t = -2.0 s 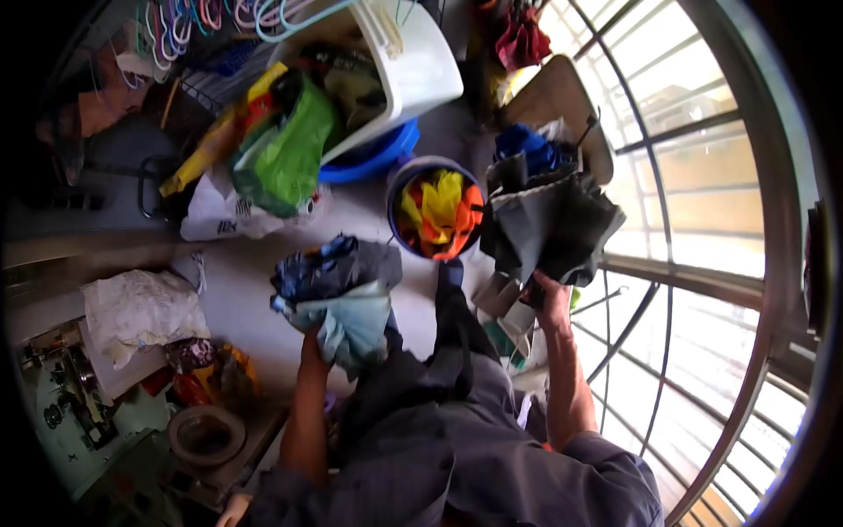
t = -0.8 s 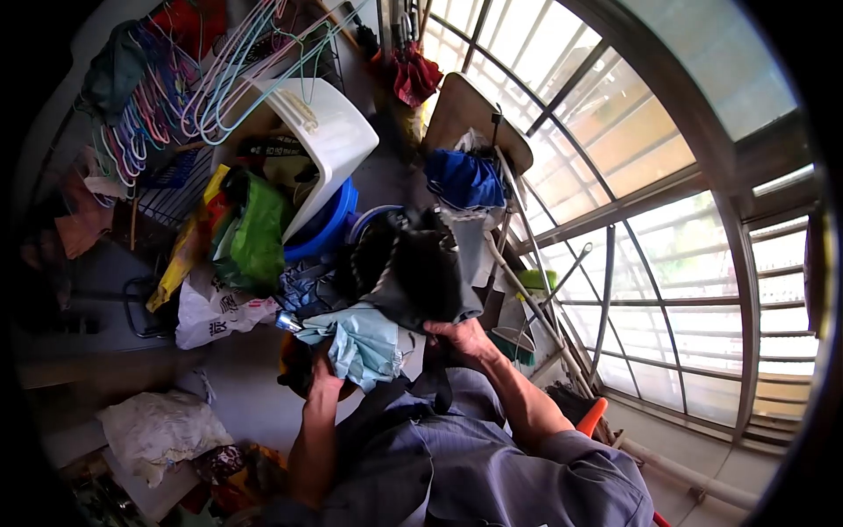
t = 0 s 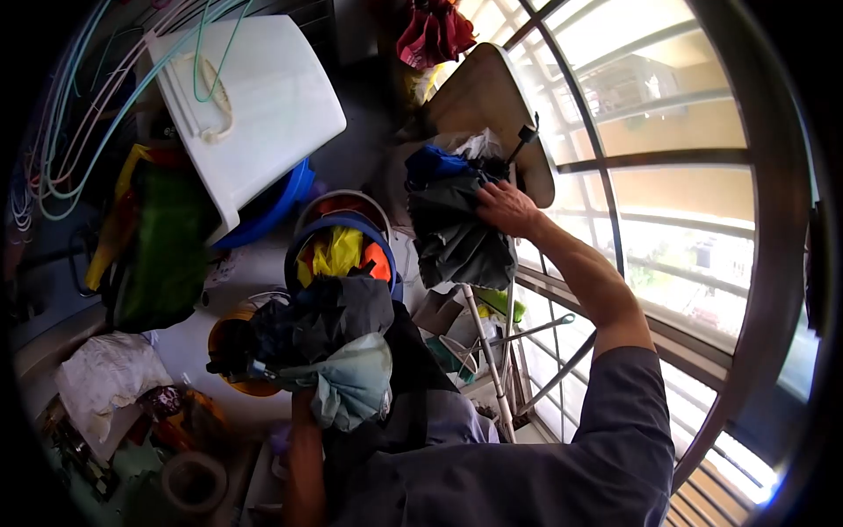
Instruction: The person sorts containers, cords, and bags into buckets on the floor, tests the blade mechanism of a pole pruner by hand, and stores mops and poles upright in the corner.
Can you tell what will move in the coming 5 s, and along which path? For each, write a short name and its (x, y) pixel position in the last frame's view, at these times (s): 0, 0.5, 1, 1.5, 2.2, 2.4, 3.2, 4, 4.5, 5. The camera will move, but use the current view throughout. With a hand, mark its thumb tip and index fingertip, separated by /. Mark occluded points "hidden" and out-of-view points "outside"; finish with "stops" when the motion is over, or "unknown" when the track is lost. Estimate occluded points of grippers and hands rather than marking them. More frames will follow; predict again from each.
bunch of light teal and navy folded umbrellas: (327, 345) (338, 348) (342, 343) (340, 341) (308, 369) (306, 374) (258, 463) outside (251, 523) outside
black umbrella with striped trim: (461, 231) (455, 201) (451, 201) (441, 207) (542, 91) (538, 66) (325, 373) (270, 474) (233, 489) (227, 500)
blue folding umbrella: (441, 165) (441, 165) (441, 165) (456, 154) hidden hidden hidden hidden hidden hidden
left hand: (319, 380)/(321, 373) (328, 385)/(327, 375) (327, 376)/(331, 368) (325, 378)/(327, 367) (304, 410)/(303, 395) (307, 417)/(302, 405) (258, 450)/(251, 428) outside/(258, 519) (253, 519)/(241, 509) outside/(235, 526)
right hand: (491, 217)/(484, 213) (482, 176)/(463, 166) (484, 175)/(461, 161) (483, 194)/(479, 181) (587, 145)/(598, 125) (591, 134)/(597, 113) (384, 402)/(373, 391) (269, 472)/(256, 450) (247, 495)/(230, 477) (226, 494)/(218, 486)

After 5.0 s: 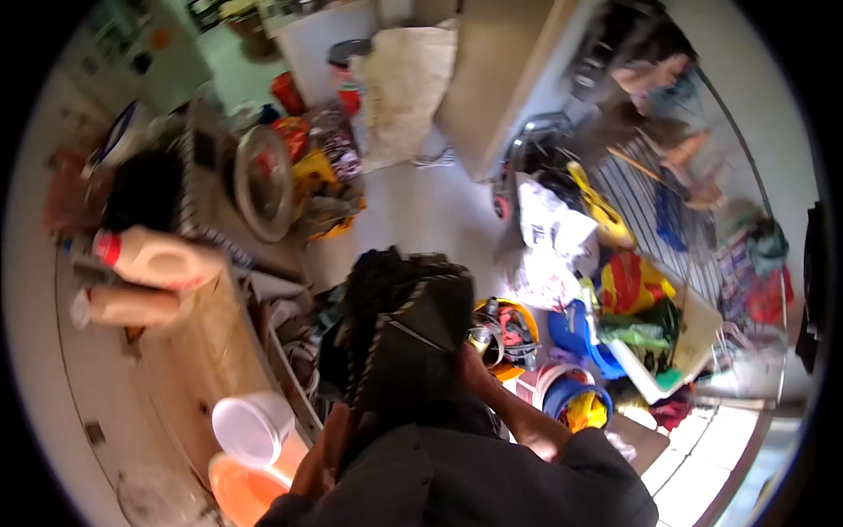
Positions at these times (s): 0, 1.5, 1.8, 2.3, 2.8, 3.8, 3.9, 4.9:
bunch of light teal and navy folded umbrellas: (345, 336) (564, 153) (591, 172) (582, 248) (567, 331) outside outside (277, 512)
black umbrella with striped trim: (408, 336) (553, 236) (535, 226) (487, 277) (496, 322) (303, 524) outside (227, 517)
blue folding umbrella: hidden (622, 204) (598, 227) (555, 303) (543, 376) hidden hidden outside
left hand: (376, 368)/(378, 349) (552, 188)/(555, 189) (524, 166)/(528, 169) (503, 210)/(509, 213) (508, 278)/(512, 284) (389, 506)/(378, 516) outside (279, 524)/(285, 509)
right hand: (451, 354)/(445, 335) (569, 240)/(588, 238) (539, 240)/(558, 242) (471, 298)/(492, 310) (466, 350)/(490, 368) (245, 485)/(220, 514) (204, 513)/outside (201, 494)/(193, 502)

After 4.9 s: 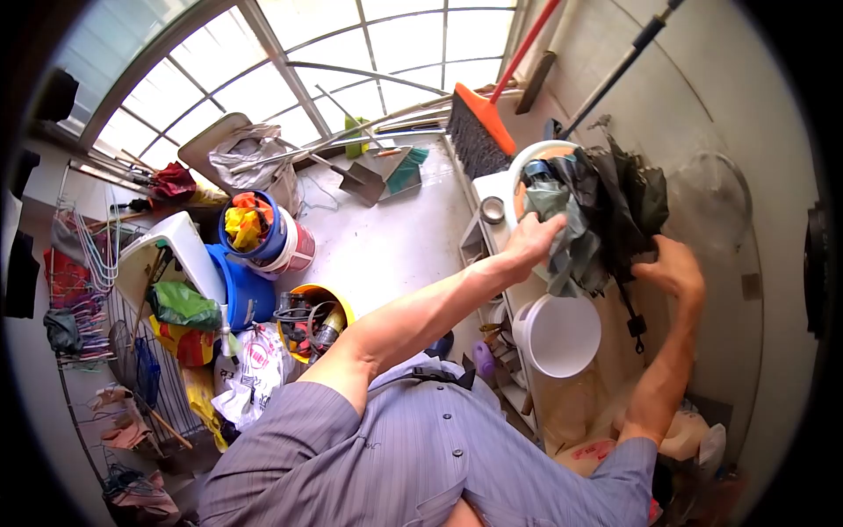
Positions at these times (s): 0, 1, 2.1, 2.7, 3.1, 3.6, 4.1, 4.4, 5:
bunch of light teal and navy folded umbrellas: (564, 217) (576, 230) stops
blue folding umbrella: (540, 171) (614, 171) stops
beige mop with gray grip and lever handle: (375, 132) (375, 132) (399, 145) (392, 142) (374, 114) (365, 104) (369, 85) (380, 59) outside
red-handled broom with orange head: (520, 55) (520, 55) (520, 55) (520, 55) (520, 55) (542, 44) outside outside (559, 24)
left hand: (561, 220)/(550, 231) (327, 202)/(326, 212) (298, 187)/(299, 194) (300, 141)/(298, 147) (308, 58)/(317, 58) (315, 50)/(318, 53) (324, 31)/(326, 36) (340, 3)/(342, 12) outside
right hand: (640, 271)/(656, 248) (468, 34)/(465, 14) (380, 117)/(375, 110) (370, 105)/(373, 105) (362, 76)/(366, 75) (549, 80)/(551, 93) (554, 32)/(546, 43) outside (583, 53)/(579, 60)

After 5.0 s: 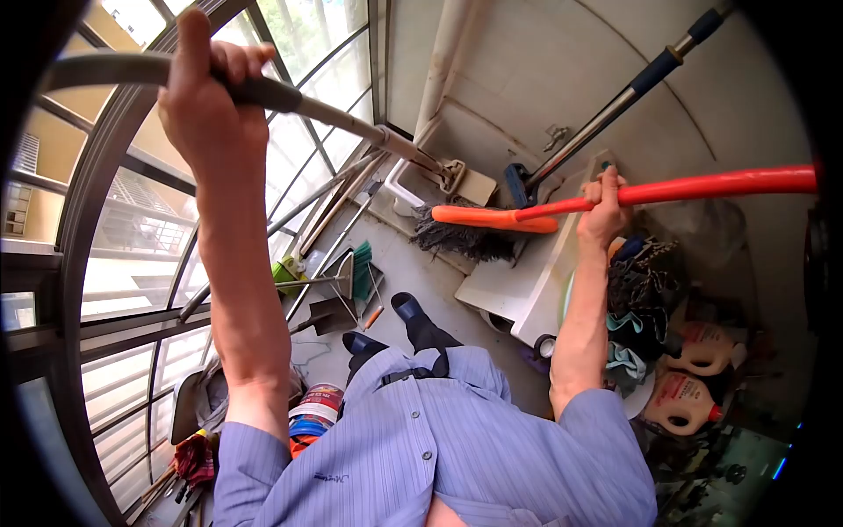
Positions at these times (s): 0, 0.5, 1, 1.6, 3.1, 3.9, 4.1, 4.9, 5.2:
beige mop with gray grip and lever handle: (296, 103) outside outside (488, 41) (476, 51) stops
red-handled broom with orange head: (626, 196) (658, 145) (665, 74) (616, 113) (556, 151) stops
small rake with long gray metal handle: (296, 211) (296, 211) (296, 211) (296, 211) (230, 254) (254, 222) (264, 217) (242, 173) (236, 146)
left hand: (183, 25)/(210, 69) outside outside (482, 48)/(479, 31) (232, 271)/(230, 265) (299, 244)/(285, 234) (300, 251)/(286, 245) (239, 287)/(220, 274) (317, 370)/(312, 368)
right hand: (612, 168)/(606, 179) (579, 146)/(576, 159) (545, 140)/(542, 152) (540, 149)/(556, 155) (429, 349)/(434, 343) (312, 216)/(310, 201) (314, 229)/(310, 216) (259, 188)/(253, 185) (299, 68)/(295, 69)

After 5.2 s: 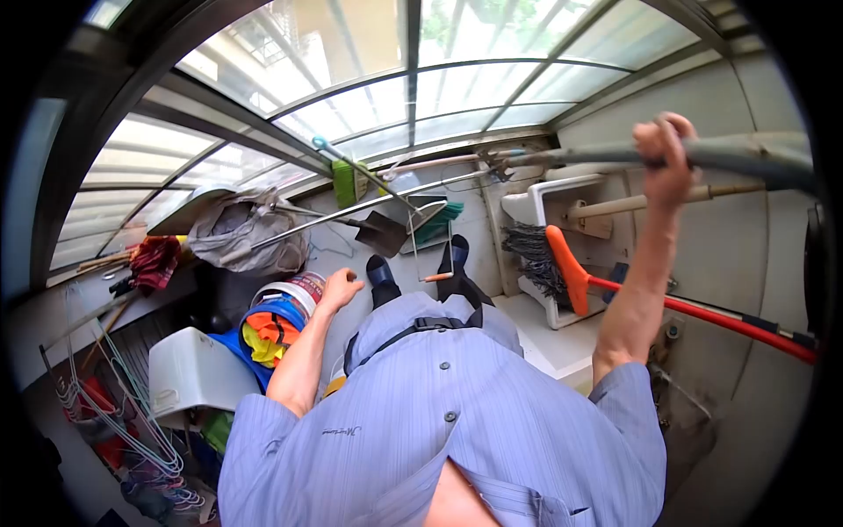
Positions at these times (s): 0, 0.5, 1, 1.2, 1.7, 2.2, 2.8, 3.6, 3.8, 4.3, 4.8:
small rake with long gray metal handle: (639, 154) (560, 274) (571, 347) (590, 364) (598, 348) (569, 329) (533, 301) (523, 299) (518, 304) (520, 355) (552, 420)
left hand: (361, 284)/(354, 277) (306, 271)/(306, 269) (316, 289)/(317, 288) (329, 310)/(330, 308) (357, 315)/(357, 313) (345, 329)/(344, 327) (310, 328)/(310, 328) (325, 368)/(324, 366) (331, 368)/(330, 365) (319, 344)/(320, 341) (327, 330)/(328, 330)
right hand: (665, 125)/(660, 118) (635, 237)/(634, 236) (580, 320)/(584, 318) (599, 343)/(605, 341) (646, 361)/(636, 360) (624, 343)/(635, 345) (547, 316)/(548, 306) (530, 301)/(529, 298) (515, 301)/(516, 300) (504, 353)/(505, 349) (550, 432)/(553, 426)

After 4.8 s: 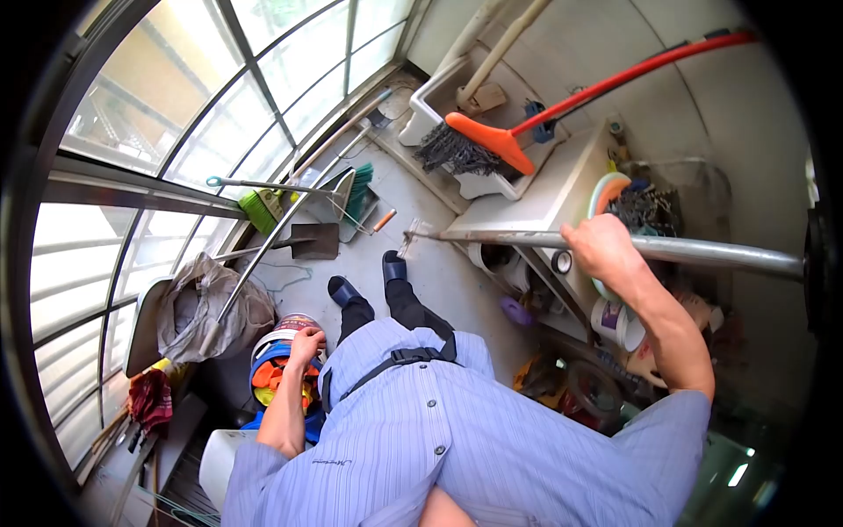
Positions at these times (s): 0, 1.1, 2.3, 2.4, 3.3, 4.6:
small rake with long gray metal handle: (573, 240) (560, 332) (557, 307) (559, 314) stops
teal broom with metal handle: (296, 188) (296, 188) (296, 188) (296, 188) (296, 188) (356, 232)
left hand: (323, 334)/(324, 335) (304, 325)/(304, 327) (341, 311)/(339, 311) (339, 311)/(337, 311) (262, 260)/(260, 257) (275, 240)/(263, 229)
right hand: (579, 241)/(577, 236) (550, 341)/(548, 332) (530, 307)/(531, 301) (511, 307)/(513, 300) (399, 217)/(408, 219) (340, 234)/(341, 238)

